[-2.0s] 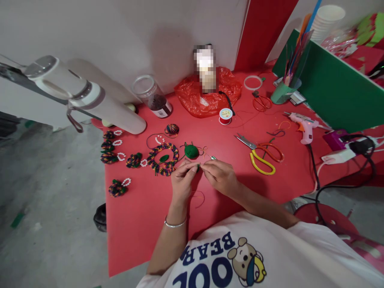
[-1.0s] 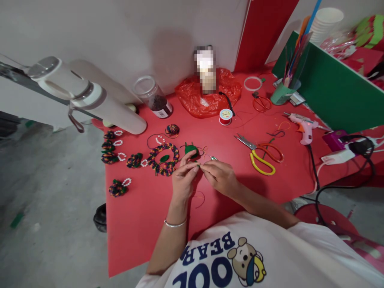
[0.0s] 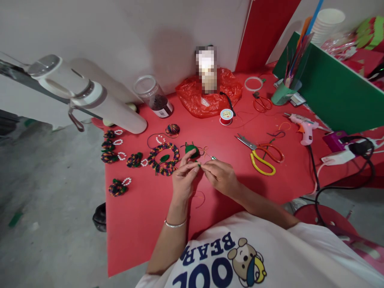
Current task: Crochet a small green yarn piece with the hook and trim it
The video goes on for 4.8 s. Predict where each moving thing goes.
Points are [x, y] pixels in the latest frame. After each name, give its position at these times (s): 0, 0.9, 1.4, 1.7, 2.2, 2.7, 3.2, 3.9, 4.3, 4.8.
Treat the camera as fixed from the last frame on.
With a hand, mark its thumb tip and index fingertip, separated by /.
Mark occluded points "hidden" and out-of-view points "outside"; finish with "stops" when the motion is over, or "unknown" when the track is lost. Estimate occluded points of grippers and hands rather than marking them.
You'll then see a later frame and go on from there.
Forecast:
right hand: [205, 168]/[198, 167] [204, 167]/[198, 168] [202, 166]/[197, 166] [202, 166]/[197, 167] [201, 166]/[197, 168] [202, 166]/[198, 167] [201, 167]/[201, 167] [204, 163]/[203, 161] stops

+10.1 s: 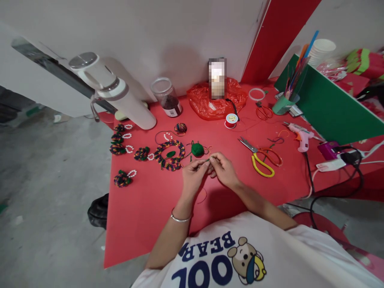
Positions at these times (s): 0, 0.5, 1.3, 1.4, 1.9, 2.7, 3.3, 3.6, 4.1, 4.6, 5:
left hand: [209, 162]/[209, 162] [198, 155]/[203, 158] [206, 159]/[204, 161] [207, 159]/[204, 162] [207, 160]/[206, 160] [211, 162]/[209, 164] [203, 158]/[207, 163] [211, 163]/[210, 164] stops

